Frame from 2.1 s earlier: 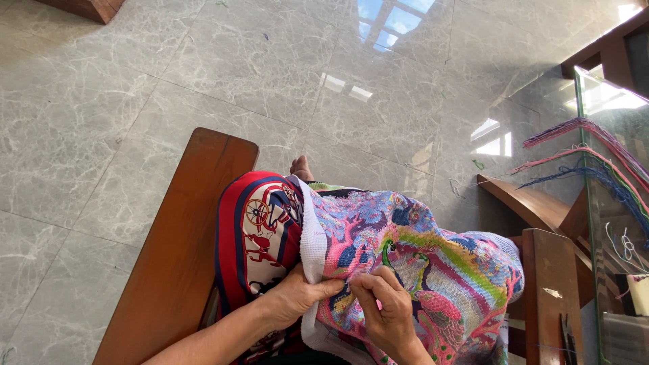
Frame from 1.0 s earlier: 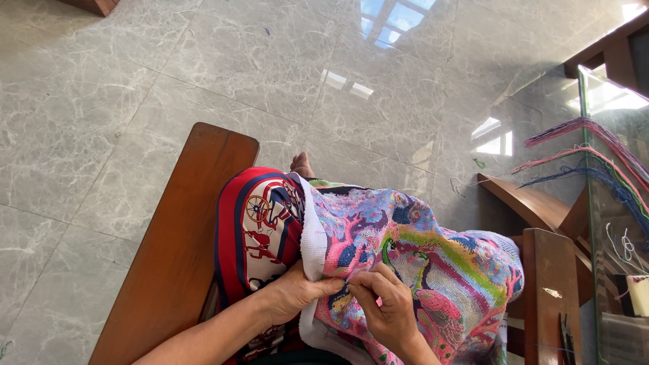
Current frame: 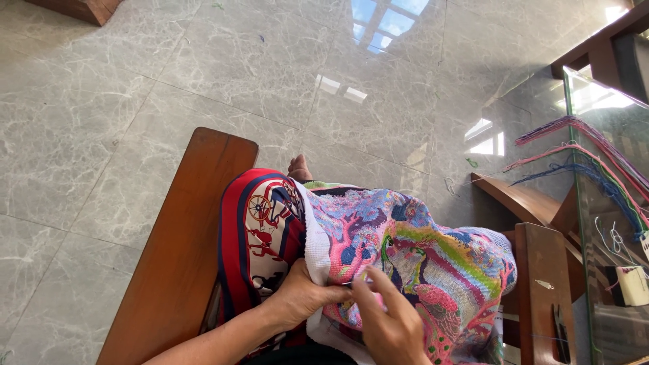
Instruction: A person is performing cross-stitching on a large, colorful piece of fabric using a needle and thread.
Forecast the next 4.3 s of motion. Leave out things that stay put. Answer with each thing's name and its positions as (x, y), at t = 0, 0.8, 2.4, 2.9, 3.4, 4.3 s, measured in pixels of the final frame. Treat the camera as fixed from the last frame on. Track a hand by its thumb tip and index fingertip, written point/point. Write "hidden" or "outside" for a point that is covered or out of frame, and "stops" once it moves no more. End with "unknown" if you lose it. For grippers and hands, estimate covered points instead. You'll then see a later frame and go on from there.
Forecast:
left hand: (360, 292)/(355, 271) (351, 284)/(348, 259) (359, 292)/(352, 280) (360, 290)/(355, 261) (357, 291)/(356, 274) (358, 292)/(358, 278)
right hand: (365, 290)/(356, 282) (372, 302)/(372, 277) (353, 297)/(346, 291) unknown

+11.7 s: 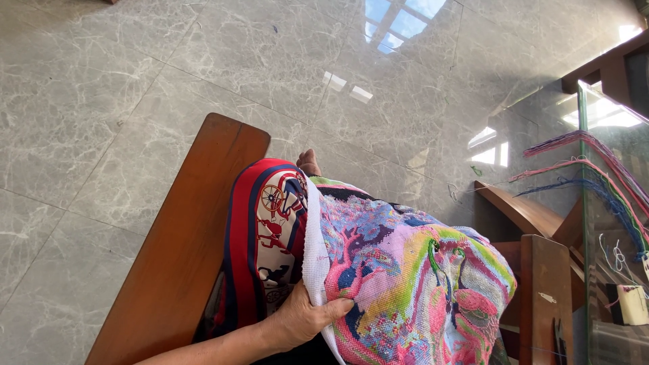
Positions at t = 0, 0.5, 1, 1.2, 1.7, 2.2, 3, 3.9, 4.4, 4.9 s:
needle with blue thread: hidden hidden hidden hidden (332, 280) (402, 237) hidden (343, 283) (342, 284) (342, 290)
left hand: (352, 300)/(354, 273) (350, 299)/(350, 268) (342, 285)/(349, 266) (336, 281)/(345, 268) (336, 284)/(341, 284) (325, 271)/(335, 255) (339, 285)/(336, 270) (338, 282)/(343, 271) (338, 283)/(344, 268) (338, 287)/(345, 266)

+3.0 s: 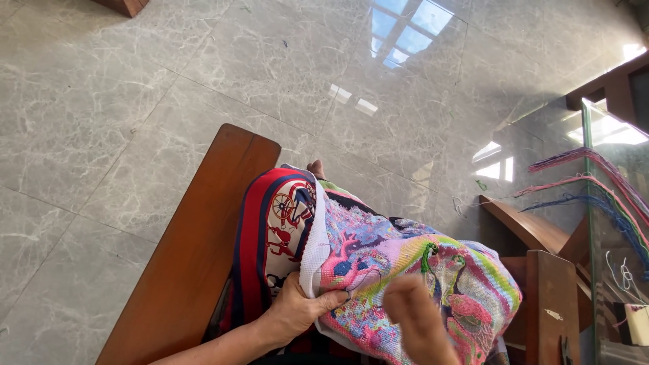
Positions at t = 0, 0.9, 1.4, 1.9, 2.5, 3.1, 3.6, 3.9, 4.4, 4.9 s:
needle with blue thread: hidden (351, 291) (350, 293) (350, 298) (353, 300) (351, 307) (357, 304) (361, 302) (357, 297) (356, 297)
left hand: (347, 294)/(343, 279) (345, 290)/(350, 280) (345, 291)/(351, 277) (345, 296)/(352, 275) (351, 308)/(355, 275) (350, 303)/(348, 281) (353, 302)/(354, 272) (350, 304)/(351, 276) stops
right hand: (393, 294)/(391, 294) (362, 297)/(359, 288) (360, 297)/(356, 291) (360, 298)/(355, 297) (364, 300)/(366, 293) (335, 345)/(342, 353) (357, 321)/(359, 332) (367, 309)/(365, 304) (367, 305)/(363, 295) (368, 306)/(361, 297)

